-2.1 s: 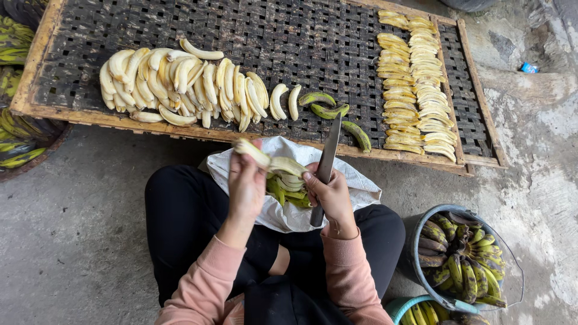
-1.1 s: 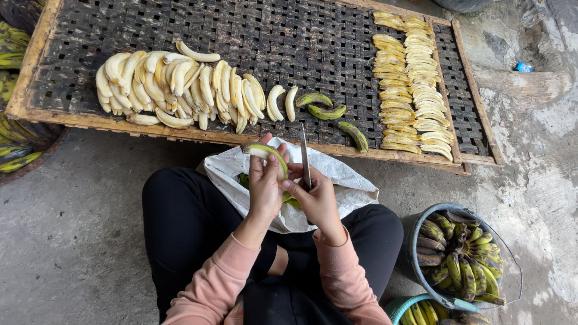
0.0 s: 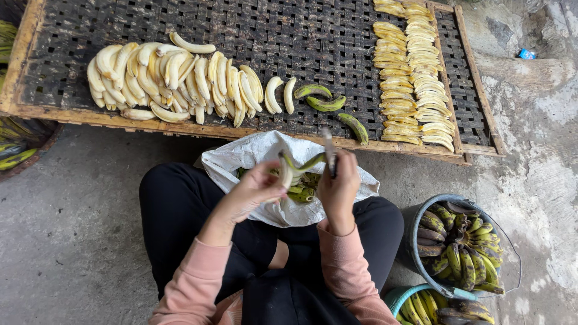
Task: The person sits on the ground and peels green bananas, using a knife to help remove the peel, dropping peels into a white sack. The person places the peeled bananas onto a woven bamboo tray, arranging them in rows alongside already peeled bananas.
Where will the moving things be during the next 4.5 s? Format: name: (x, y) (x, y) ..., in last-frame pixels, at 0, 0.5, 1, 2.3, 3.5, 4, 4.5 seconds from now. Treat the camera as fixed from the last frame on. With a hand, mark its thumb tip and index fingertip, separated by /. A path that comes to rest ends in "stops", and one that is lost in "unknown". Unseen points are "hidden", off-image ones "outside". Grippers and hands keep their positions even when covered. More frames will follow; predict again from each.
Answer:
kitchen knife: (331, 158) (314, 162) (277, 183) (286, 156) (356, 145) (306, 154) (314, 166)
small banana: (285, 170) (234, 144) (254, 147) (273, 156) (265, 96) stops
small banana: (312, 89) (312, 89) (312, 89) (312, 89) (323, 96) (300, 159) (284, 168)
left hand: (283, 190)/(287, 167) (224, 129)/(221, 112) (224, 128)/(247, 120) (283, 143)/(285, 135) (325, 115)/(332, 99) (300, 162)/(296, 144) (283, 164)/(285, 152)
right hand: (329, 160)/(333, 151) (321, 167)/(315, 141) (287, 199)/(280, 166) (287, 167)/(295, 137) (353, 158)/(375, 133) (310, 167)/(324, 145) (328, 153)/(304, 158)

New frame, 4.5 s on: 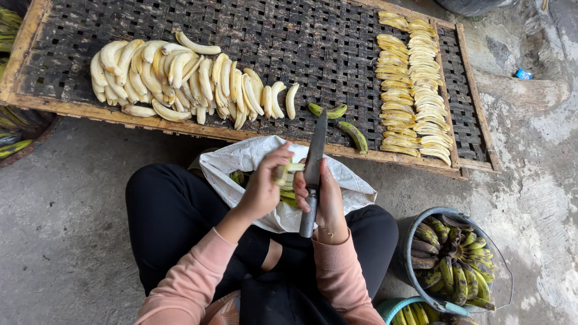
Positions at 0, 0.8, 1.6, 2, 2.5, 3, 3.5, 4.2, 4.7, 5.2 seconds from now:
kitchen knife: (313, 173) (319, 167) (323, 172) (350, 171) (273, 191) (270, 189) (318, 174) (373, 155) (376, 159) (308, 179)
small banana: (284, 173) (282, 161) (286, 182) (272, 186) (241, 153) (251, 162) (274, 183) (290, 91) (282, 102) (282, 102)
small banana: (329, 112) (329, 112) (329, 112) (329, 112) (329, 112) (329, 112) (329, 112) (329, 112) (336, 101) (304, 165)
left hand: (282, 169)/(285, 158) (280, 162)/(284, 157) (285, 178)/(279, 165) (276, 188)/(283, 160) (216, 135)/(233, 121) (224, 141)/(241, 135) (254, 150)/(273, 154) (294, 99)/(286, 84) (331, 113)/(330, 110) (291, 154)/(300, 158)
right hand: (328, 161)/(304, 165) (302, 172)/(300, 168) (305, 170)/(297, 172) (338, 165)/(332, 162) (278, 199)/(272, 169) (276, 198)/(270, 172) (281, 188)/(278, 163) (366, 166)/(397, 144) (370, 169)/(399, 151) (306, 192)/(322, 158)

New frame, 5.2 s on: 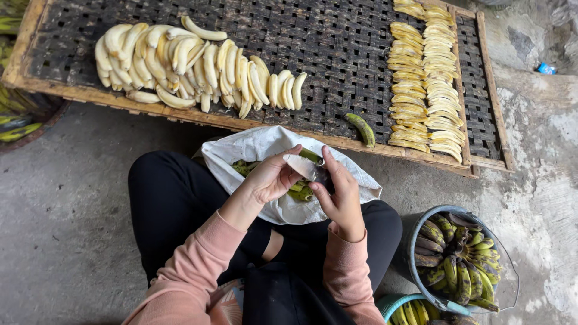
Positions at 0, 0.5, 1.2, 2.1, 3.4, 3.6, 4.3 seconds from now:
kitchen knife: (312, 172) (289, 187) (302, 167) (316, 161) (267, 186) (266, 184) (276, 167)
small banana: (307, 158) (276, 157) (253, 162) (267, 147) (255, 139) (252, 139) (279, 168)
left hand: (296, 146)/(305, 150) (284, 170)/(292, 153) (259, 159)/(266, 149) (264, 142)/(276, 136) (238, 116)/(247, 98) (218, 118)/(237, 97) (254, 132)/(277, 135)
right hand: (310, 184)/(327, 150) (292, 201)/(293, 179) (299, 171)/(309, 143) (297, 170)/(303, 151) (275, 199)/(274, 165) (276, 197)/(273, 166) (291, 185)/(287, 156)

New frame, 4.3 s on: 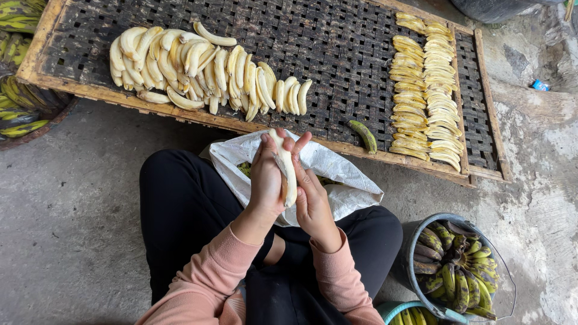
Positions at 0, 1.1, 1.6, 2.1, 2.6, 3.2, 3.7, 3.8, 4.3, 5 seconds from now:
kitchen knife: (283, 169) (397, 160) (395, 160) (322, 158) (310, 165) (337, 166) (322, 164) (335, 171) (324, 172) (353, 170)
small banana: (286, 170) (289, 94) stops
small banana: (365, 135) (365, 135) (376, 104) (300, 131) (294, 158) (267, 154) (300, 170) (302, 172) (235, 140) (276, 155)
left hand: (262, 134)/(284, 138) (322, 86)/(327, 65) (369, 113)/(366, 110) (314, 143)/(305, 133) (300, 172)/(307, 156) (268, 159)/(277, 152) (301, 181)/(300, 166) (304, 180)/(305, 167) (222, 134)/(230, 128) (278, 146)/(275, 129)
right hand: (296, 187)/(294, 159) (388, 175)/(420, 154) (388, 170)/(417, 155) (321, 170)/(340, 143) (317, 179)/(313, 166) (339, 163)/(330, 161) (298, 173)/(305, 164) (318, 167)/(315, 165) (310, 167)/(310, 156) (340, 165)/(332, 164)

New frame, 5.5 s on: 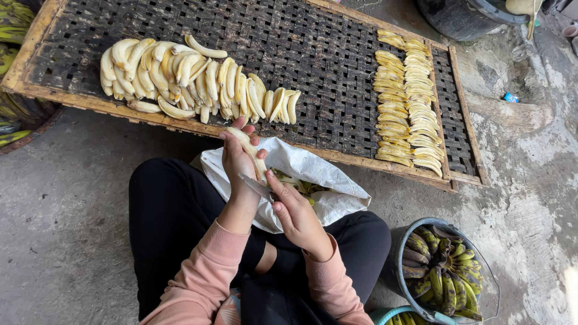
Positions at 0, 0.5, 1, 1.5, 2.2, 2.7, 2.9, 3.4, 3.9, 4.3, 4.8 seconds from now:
kitchen knife: (262, 190) (266, 192) (272, 173) (303, 163) (336, 153) (358, 157) (375, 182) outside outside outside outside
small banana: (249, 153) (253, 155) (276, 176) (276, 178) (250, 83) (273, 96) stops
white woven sack: (285, 186) (285, 186) (285, 186) (285, 186) (285, 186) (285, 186) (280, 189) (282, 190) (279, 173) stops
left hand: (220, 134)/(240, 121) (229, 131)/(246, 127) (255, 144)/(273, 149) (264, 157)/(283, 147) (289, 76)/(282, 75) (308, 132)/(310, 130) (295, 168)/(300, 165) (271, 240)/(281, 220) (275, 162)/(273, 161) (275, 158)/(274, 157) (276, 167)/(275, 166)
right hand: (272, 203)/(269, 172) (277, 205)/(272, 175) (283, 191)/(283, 163) (279, 181)/(279, 155) (334, 170)/(356, 146) (354, 168)/(376, 153) (386, 173)/(395, 163) outside outside outside outside

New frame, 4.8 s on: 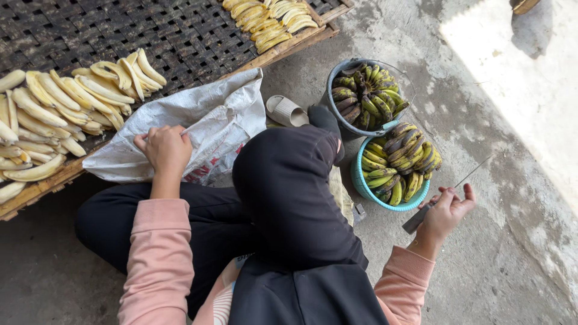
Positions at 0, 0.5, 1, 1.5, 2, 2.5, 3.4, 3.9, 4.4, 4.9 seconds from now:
kitchen knife: (443, 197) (446, 218) (443, 209) (412, 177) (425, 174) (350, 100) hidden hidden hidden hidden
small banana: (133, 78) (133, 78) (133, 78) (133, 78) (133, 78) (133, 78) (133, 78) (133, 78) (119, 64) (103, 49)
white woven sack: (190, 131) (188, 135) (188, 135) (180, 151) (195, 149) (193, 109) stops
peeled banana piece: (150, 69) (150, 69) (150, 69) (150, 69) (150, 69) (150, 69) (150, 69) (147, 83) (166, 93) (174, 52)
left hand: (183, 133)/(181, 134) (186, 136)/(151, 96) (248, 85)/(269, 66) (211, 145)/(214, 147) (164, 119)/(158, 121) (200, 114)/(194, 106) (103, 53)/(87, 43) (140, 101)/(114, 91) (126, 74)/(126, 65) (89, 40)/(78, 28)
right hand: (452, 190)/(465, 185) (454, 210)/(470, 207) (451, 201)/(468, 199) (417, 168)/(430, 162) (415, 187)/(428, 185) (349, 112)/(356, 102) (198, 31)/(182, 29) (150, 72)/(122, 63) (171, 89)/(157, 85) (165, 56)/(165, 57)

